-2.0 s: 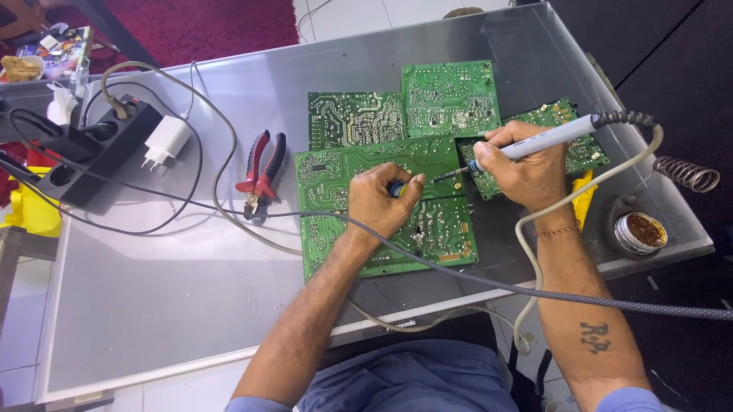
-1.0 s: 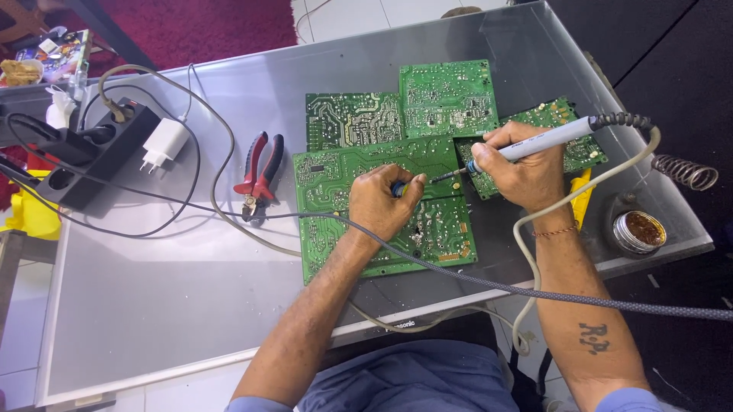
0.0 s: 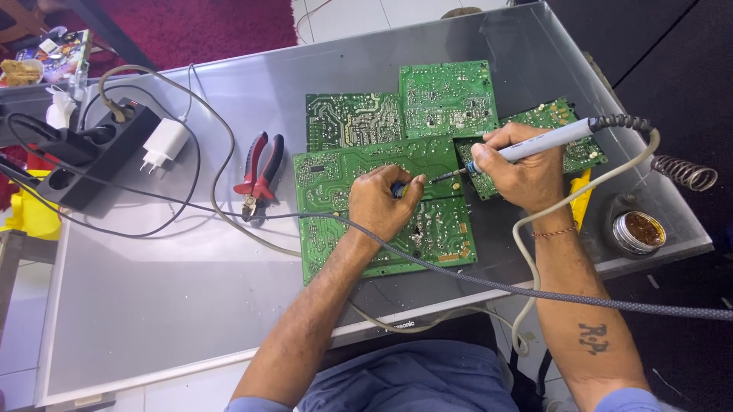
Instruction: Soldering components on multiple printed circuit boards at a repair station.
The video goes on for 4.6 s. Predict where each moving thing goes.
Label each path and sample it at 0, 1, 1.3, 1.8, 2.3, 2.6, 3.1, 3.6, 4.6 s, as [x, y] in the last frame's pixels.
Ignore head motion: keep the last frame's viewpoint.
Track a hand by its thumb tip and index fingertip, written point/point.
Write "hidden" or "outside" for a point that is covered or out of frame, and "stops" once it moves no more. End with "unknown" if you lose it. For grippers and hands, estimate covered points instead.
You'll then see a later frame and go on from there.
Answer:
grey soldering iron: [534, 145] [536, 145] [535, 145] [536, 145] [536, 146] [536, 145] [537, 145] [542, 146] [556, 143]
blue and yellow solder wire spool: [399, 189] [398, 190] [399, 190] [399, 191] [400, 190] [399, 190] [397, 190] [389, 187] [381, 184]
left hand: [418, 183]/[411, 188] [420, 184]/[411, 188] [421, 183]/[413, 188] [420, 185]/[411, 190] [420, 184]/[413, 189] [421, 185]/[413, 188] [419, 183]/[411, 189] [411, 178]/[404, 184] [405, 174]/[398, 179]

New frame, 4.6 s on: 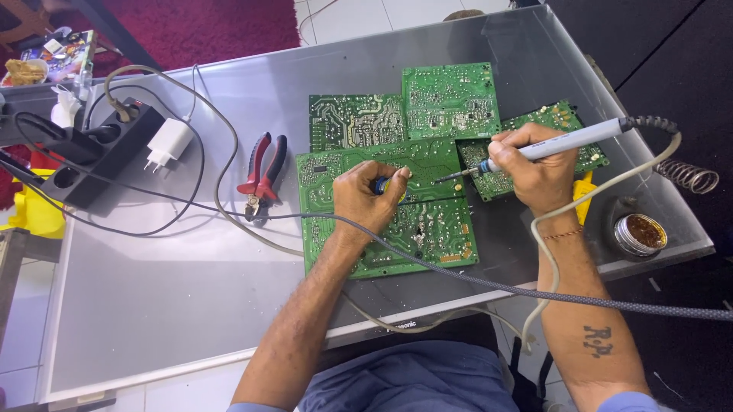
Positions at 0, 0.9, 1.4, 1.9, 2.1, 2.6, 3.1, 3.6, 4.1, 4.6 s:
grey soldering iron: [557, 144] [565, 140] [553, 143] [566, 187] [554, 216] [493, 228] [507, 199] [505, 167] [481, 162] [438, 140]
blue and yellow solder wire spool: [383, 184] [391, 190] [386, 196] [354, 218] [336, 224] [296, 239] [309, 233] [306, 220] [324, 253] [312, 225]
left hand: [406, 174]/[399, 179] [405, 170]/[398, 181] [407, 185]/[394, 180] [366, 202]/[359, 207] [352, 209]/[340, 217] [312, 226]/[307, 230] [323, 218]/[314, 225] [311, 204]/[310, 207] [334, 236]/[331, 244] [324, 210]/[324, 217]
right hand: [486, 143]/[496, 156] [511, 134]/[518, 151] [494, 141]/[505, 149] [506, 177]/[516, 193] [494, 211]/[502, 223] [437, 220]/[446, 233] [459, 191]/[465, 202] [461, 157]/[464, 169] [430, 159]/[437, 171] [391, 145]/[398, 158]

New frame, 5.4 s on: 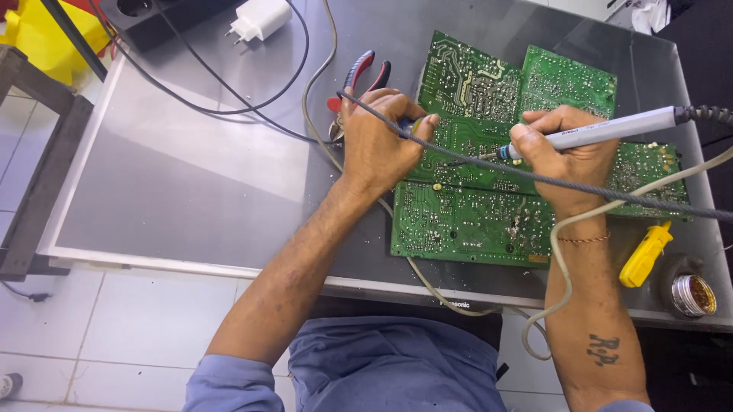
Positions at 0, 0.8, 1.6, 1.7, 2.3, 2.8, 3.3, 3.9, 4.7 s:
left hand: [433, 121]/[421, 125] [432, 121]/[417, 127] [433, 124]/[417, 129] [434, 125]/[418, 130] [432, 126]/[418, 130] [435, 127]/[419, 130] [435, 131]/[421, 134] [435, 133]/[421, 130] [428, 135]/[421, 131]

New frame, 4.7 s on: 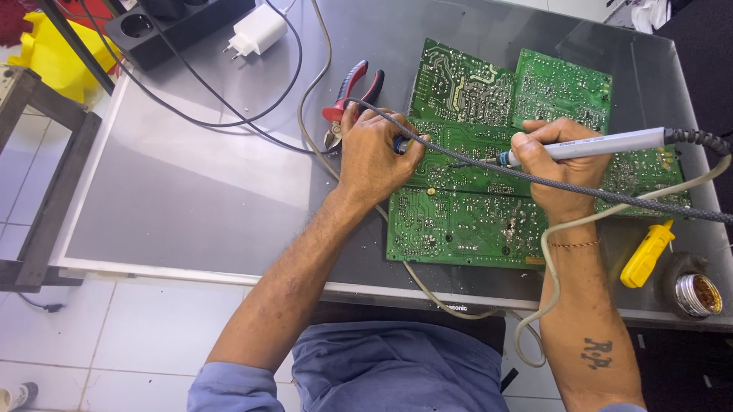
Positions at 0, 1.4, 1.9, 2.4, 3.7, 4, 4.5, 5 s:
grey soldering iron: [578, 149] [569, 134] [573, 136] [569, 139] [571, 140] [571, 141] [572, 142] [599, 141]
blue and yellow solder wire spool: [402, 144] [407, 144] [422, 165] [421, 167] [423, 166] [423, 166] [422, 167] [419, 158]
left hand: [421, 140]/[415, 136] [437, 137]/[419, 139] [442, 156]/[429, 161] [435, 163]/[435, 162] [435, 165]/[433, 166] [434, 166]/[434, 166] [435, 165]/[434, 165] [436, 149]/[430, 148]
right hand: [520, 135]/[523, 146] [508, 128]/[513, 142] [513, 128]/[516, 141] [506, 131]/[518, 146] [504, 130]/[517, 147] [505, 133]/[516, 148] [506, 134]/[518, 149] [535, 123]/[542, 142]

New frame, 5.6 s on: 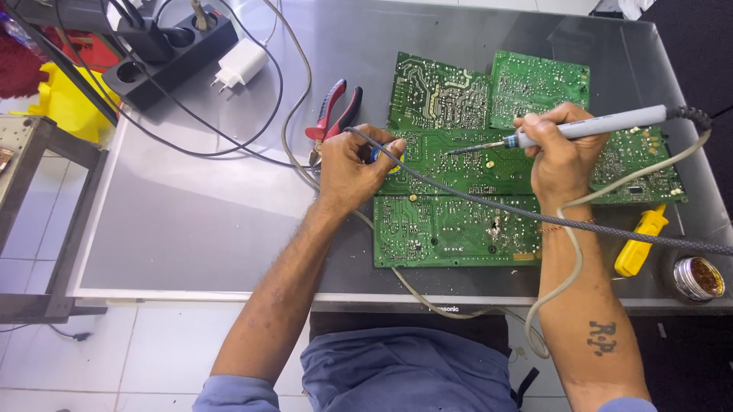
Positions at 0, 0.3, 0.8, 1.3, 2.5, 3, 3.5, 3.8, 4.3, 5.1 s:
grey soldering iron: [582, 128] [568, 131] [574, 129] [591, 128] [586, 134] [554, 161] [547, 150] [621, 128] [638, 107] [656, 120]
blue and yellow solder wire spool: [387, 159] [398, 170] [398, 171] [395, 164] [372, 141] [367, 139] [372, 140] [382, 125] [444, 107] [451, 23]
left hand: [401, 142]/[396, 146] [414, 155]/[407, 163] [414, 158]/[406, 163] [409, 150]/[399, 158] [376, 125]/[373, 127] [376, 123]/[373, 133] [383, 126]/[381, 124] [390, 106]/[386, 111] [456, 93]/[450, 93] [454, 5]/outside
right hand: [528, 116]/[531, 132] [515, 122]/[517, 134] [521, 116]/[524, 132] [541, 110]/[545, 122] [548, 121]/[555, 132] [553, 145]/[546, 156] [557, 137]/[555, 143] [570, 110]/[576, 122] [601, 93]/[591, 101] [609, 102]/[612, 121]

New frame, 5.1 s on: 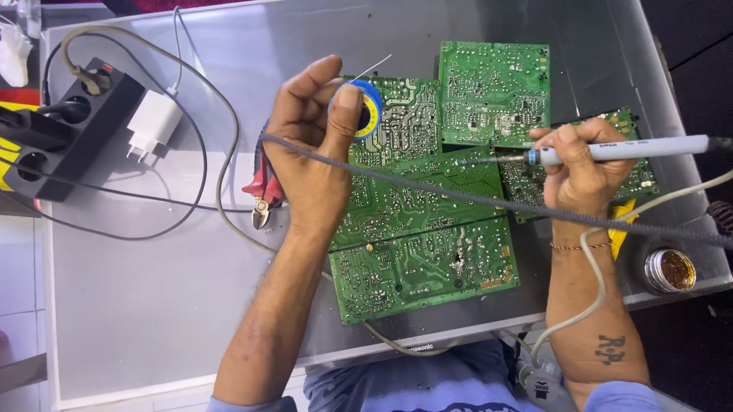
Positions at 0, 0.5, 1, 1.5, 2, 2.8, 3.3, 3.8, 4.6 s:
grey soldering iron: [612, 151] [650, 146] [618, 160] [614, 160] [598, 160] [604, 166] [596, 162] stops
blue and yellow solder wire spool: [356, 110] [411, 157] [372, 166] [370, 174] [375, 173] [422, 189] [427, 181] [432, 182] [433, 183]
left hand: [352, 96]/[338, 69] [419, 144]/[415, 136] [376, 156]/[373, 146] [377, 162]/[372, 156] [385, 163]/[380, 159] [439, 177]/[431, 177] [441, 174]/[434, 174] [447, 174]/[439, 173] [449, 175]/[442, 174]
right hand: [560, 131]/[566, 149] [587, 121]/[589, 140] [562, 139]/[565, 157] [562, 140]/[562, 159] [547, 143]/[548, 158] [546, 143]/[549, 155] [537, 140]/[540, 155] stops

